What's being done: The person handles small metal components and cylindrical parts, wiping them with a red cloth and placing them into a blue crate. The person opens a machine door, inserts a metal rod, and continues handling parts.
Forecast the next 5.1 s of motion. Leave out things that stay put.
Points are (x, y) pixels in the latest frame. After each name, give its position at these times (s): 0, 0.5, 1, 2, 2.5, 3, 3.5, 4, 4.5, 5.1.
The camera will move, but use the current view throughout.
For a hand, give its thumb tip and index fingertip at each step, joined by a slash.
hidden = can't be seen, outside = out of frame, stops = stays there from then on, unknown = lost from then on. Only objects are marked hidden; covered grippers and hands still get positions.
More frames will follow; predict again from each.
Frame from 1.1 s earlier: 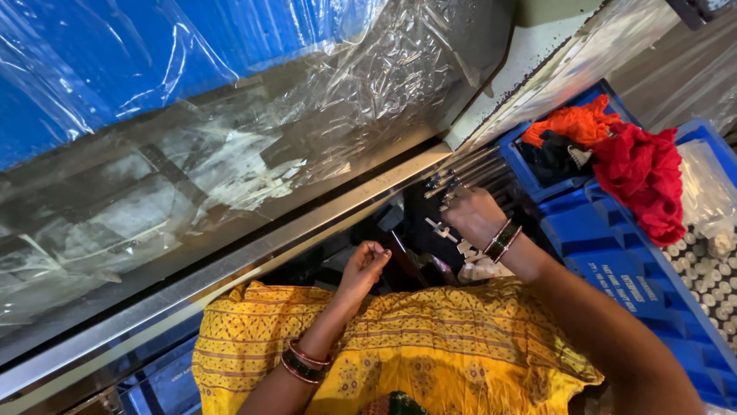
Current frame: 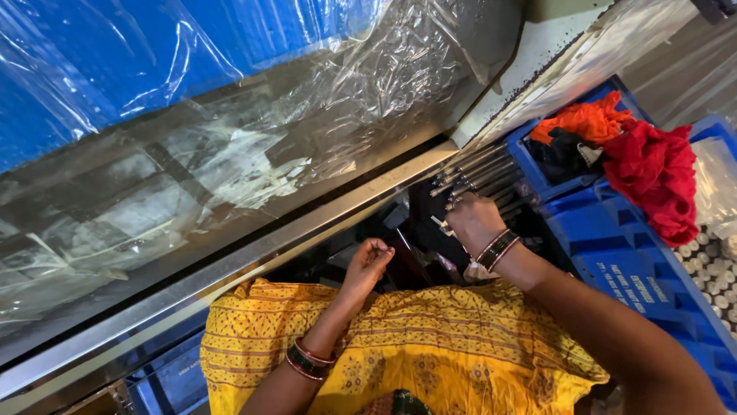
left hand: (390, 248)/(386, 251) (389, 248)/(384, 250) (390, 248)/(386, 251) (392, 250)/(388, 252) (397, 252)/(392, 252) (394, 252)/(390, 252) (395, 252)/(390, 253) (393, 251)/(389, 251) (391, 242)/(392, 249) (369, 233)/(410, 232)
right hand: (460, 227)/(462, 226) (469, 214)/(464, 216) (470, 220)/(467, 215) (471, 216)/(469, 213) (466, 211)/(462, 213) (466, 208)/(463, 209) (471, 213)/(466, 214) (461, 220)/(461, 221) (471, 212)/(466, 201) (461, 228)/(462, 222)

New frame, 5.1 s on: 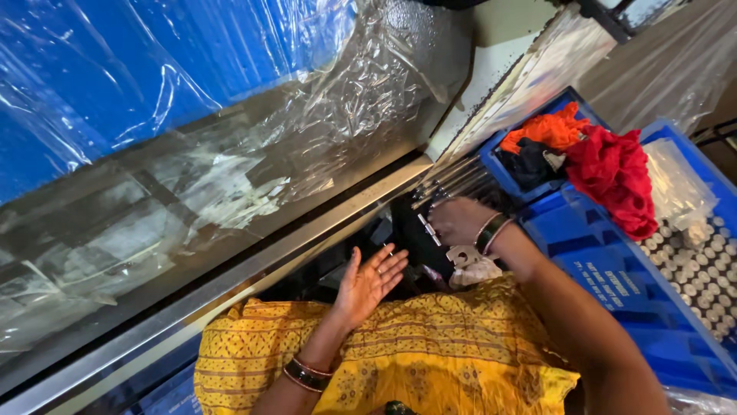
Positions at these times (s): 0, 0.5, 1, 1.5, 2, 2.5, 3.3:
red cloth: (613, 176) (609, 168) (358, 278) (376, 234) (562, 148) stops
left hand: (355, 248)/(395, 246) (343, 246)/(391, 238) (350, 263)/(377, 248) (389, 265)/(406, 250) (367, 259)/(380, 239) outside outside
right hand: (444, 238)/(444, 233) (584, 162)/(599, 150) (386, 303)/(376, 253) (403, 227)/(402, 221) (569, 130)/(612, 111) (360, 91)/(369, 39) (329, 118)/(336, 52)

